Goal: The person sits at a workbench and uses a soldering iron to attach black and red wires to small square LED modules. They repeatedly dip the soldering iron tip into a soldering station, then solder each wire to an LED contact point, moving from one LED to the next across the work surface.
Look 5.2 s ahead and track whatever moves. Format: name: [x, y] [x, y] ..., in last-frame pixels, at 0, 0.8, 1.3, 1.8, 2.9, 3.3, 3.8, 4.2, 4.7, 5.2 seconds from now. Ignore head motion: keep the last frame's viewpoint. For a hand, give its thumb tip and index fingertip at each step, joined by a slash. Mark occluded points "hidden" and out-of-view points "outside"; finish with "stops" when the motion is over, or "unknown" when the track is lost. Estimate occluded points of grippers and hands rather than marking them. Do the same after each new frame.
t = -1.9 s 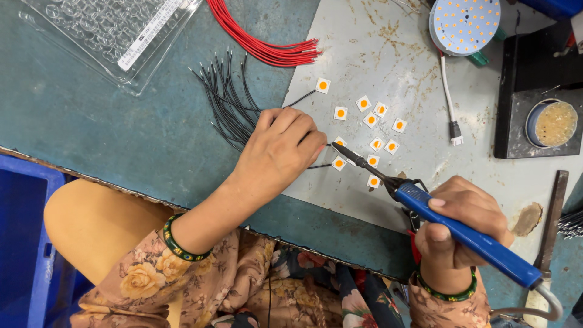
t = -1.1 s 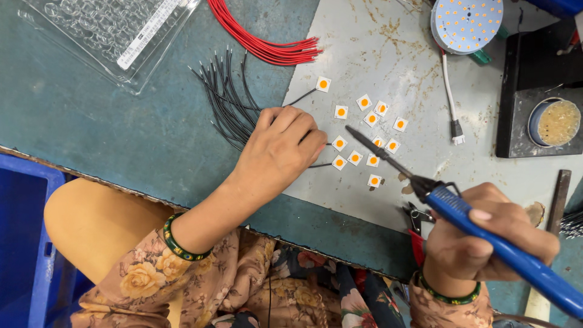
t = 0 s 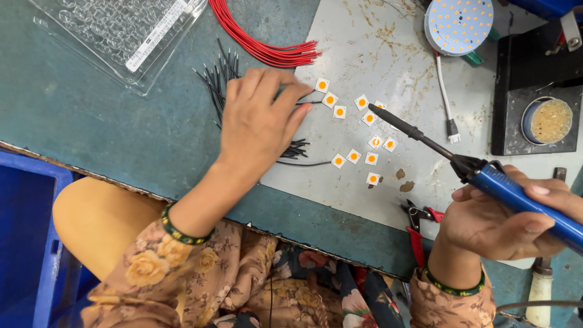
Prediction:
blue soldering iron: [503, 188] [531, 188] [554, 189] [522, 192] [436, 209] stops
black wire: hidden [290, 128] [318, 147] [287, 130] [285, 144] stops
left hand: [306, 110]/[304, 94] [325, 139]/[318, 132] [348, 167]/[363, 157] [320, 141]/[327, 131] [316, 151]/[319, 144] stops
right hand: [543, 218]/[545, 193] outside/[554, 195] outside outside/[568, 194] [439, 229]/[455, 206] [437, 227]/[453, 205] [444, 224]/[467, 206] stops

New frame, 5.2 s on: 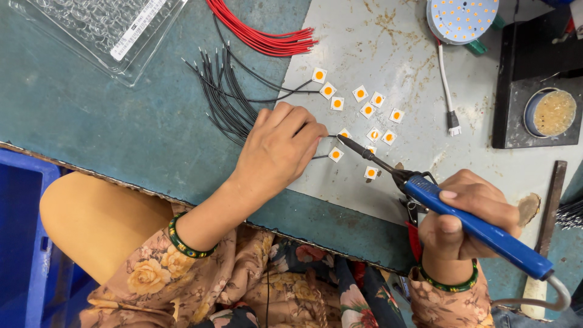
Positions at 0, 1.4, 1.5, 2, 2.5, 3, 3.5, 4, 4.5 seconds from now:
blue soldering iron: [444, 204] [438, 203] [439, 203] [445, 206] [474, 191] [537, 183] [543, 180] stops
square LED module: [344, 136] [344, 136] [344, 136] [344, 136] [344, 136] [344, 107] [348, 58] stops
square LED module: [337, 103] [337, 103] [337, 103] [337, 103] [337, 103] [337, 103] [337, 103] [342, 102] [335, 129]
black wire: [285, 134] [284, 132] [284, 131] [284, 131] [283, 130] [280, 99] [281, 72] stops
left hand: [317, 140]/[321, 134] [316, 139]/[321, 130] [316, 139]/[322, 130] [316, 138]/[322, 129] [315, 138]/[322, 129] [316, 116]/[319, 108] [306, 105]/[310, 88] [336, 112]/[339, 97] [332, 135]/[333, 116]
right hand: [449, 221]/[471, 202] [441, 220]/[464, 203] [442, 220]/[464, 201] [449, 226]/[471, 206] [514, 220]/[520, 198] outside/[568, 186] outside/[564, 180] outside/[573, 185] outside/[578, 182]

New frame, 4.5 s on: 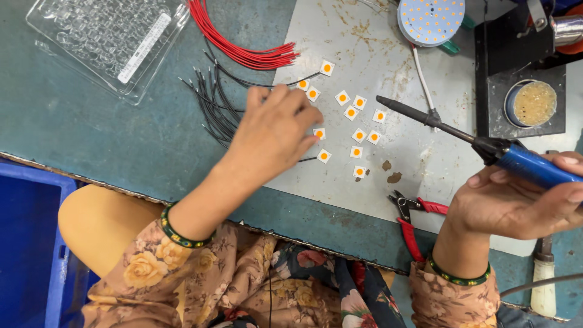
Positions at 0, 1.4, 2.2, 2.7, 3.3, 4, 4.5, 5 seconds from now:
blue soldering iron: [519, 161] [454, 174] [408, 188] [404, 188] [403, 187] [411, 191] [400, 187] [404, 195]
left hand: [316, 139]/[314, 122] [292, 133]/[287, 127] [283, 134]/[288, 133] [282, 135]/[289, 131] stops
right hand: outside/[552, 165] [495, 192]/[495, 175] [415, 208]/[434, 184] [410, 205]/[430, 180] [408, 204]/[427, 180] [413, 208]/[431, 184] [403, 203]/[424, 181] [405, 210]/[428, 188]

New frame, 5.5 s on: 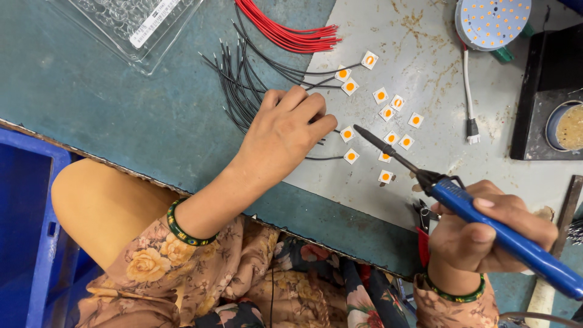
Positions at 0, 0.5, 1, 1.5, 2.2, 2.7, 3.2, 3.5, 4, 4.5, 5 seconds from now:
blue soldering iron: [465, 206] [529, 184] outside outside outside [573, 176] [560, 177] [516, 193] [534, 178] [465, 208] [458, 217]
square LED module: [347, 134] [347, 134] [369, 104] [374, 85] stops
square LED module: [381, 96] [381, 96] [381, 96] [381, 96] [348, 131] [344, 135] stops
square LED module: [397, 103] [397, 103] [397, 103] [397, 103] [365, 130] [362, 136] stops
black wire: [287, 112] [289, 111] [302, 96] [307, 86] stops
black wire: hidden hidden hidden hidden hidden [266, 135] [274, 133] [284, 126] [287, 130] [289, 147] [289, 149]
left hand: [316, 131]/[327, 124] [317, 129]/[328, 123] [345, 109]/[342, 103] [367, 116]/[371, 99] [355, 155]/[374, 137] [304, 153]/[302, 145] [309, 143]/[305, 143] [317, 140]/[317, 129] [328, 142]/[327, 136] [327, 162]/[324, 158] [328, 160]/[325, 157]
right hand: [483, 232]/[500, 205] outside/[565, 189] outside outside outside outside/[546, 204] outside/[545, 194] [566, 228]/[554, 199] outside/[567, 178] [486, 235]/[501, 208] [468, 240]/[490, 213]

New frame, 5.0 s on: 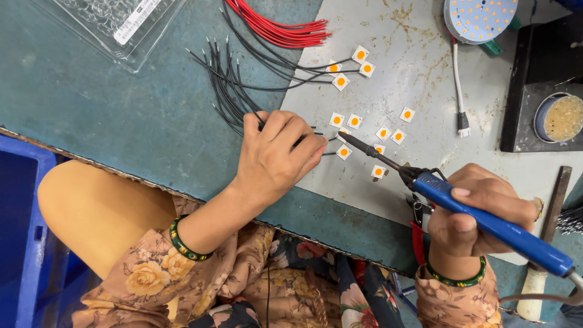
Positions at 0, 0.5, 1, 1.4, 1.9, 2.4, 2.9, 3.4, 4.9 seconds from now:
blue soldering iron: [451, 200] [450, 200] [454, 200] [449, 199] [449, 199] [455, 200] [448, 201] [446, 204] [444, 214]
right hand: [461, 223]/[483, 197] [461, 221]/[483, 195] [464, 221]/[484, 196] [460, 219]/[482, 198] [460, 218]/[482, 198] [471, 222]/[489, 197] [458, 221]/[479, 200] [453, 225]/[477, 203] [446, 237]/[471, 208]

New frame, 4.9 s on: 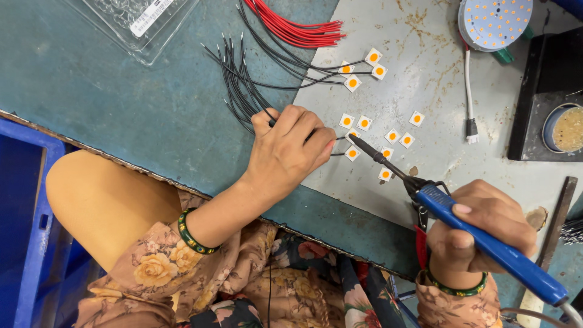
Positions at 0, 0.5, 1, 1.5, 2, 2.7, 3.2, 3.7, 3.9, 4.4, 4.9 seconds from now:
blue soldering iron: [455, 217] [463, 213] [504, 185] [518, 174] [526, 167] outside [581, 162] [574, 165] [561, 163] [541, 172] [530, 182]
square LED module: [364, 123] [364, 123] [364, 123] [364, 123] [364, 123] [364, 123] [364, 123] [357, 156] stops
square LED module: [352, 137] [352, 137] [352, 137] [356, 142] [367, 148] [391, 27] [378, 56] stops
square LED module with black wire: [353, 153] [353, 153] [353, 153] [353, 153] [358, 157] [381, 41] [370, 62] stops
black wire: [291, 135] [291, 134] [293, 133] [294, 139] [304, 148] [324, 24] [317, 58] stops
black wire: hidden hidden hidden hidden hidden hidden hidden hidden [280, 119] [281, 120] [287, 157]
left hand: [330, 142]/[330, 138] [330, 142]/[329, 138] [331, 142]/[332, 138] [336, 149]/[335, 144] [333, 156]/[334, 154] [352, 38]/[352, 31] [362, 126]/[370, 97] [351, 161]/[361, 146] [321, 133]/[324, 116] [309, 126]/[307, 121] [320, 162]/[325, 154]
right hand: [457, 240]/[481, 212] [479, 237]/[496, 213] [552, 218]/[555, 191] [572, 198]/[566, 176] outside/[569, 163] outside outside outside outside outside/[566, 173] outside/[566, 188]

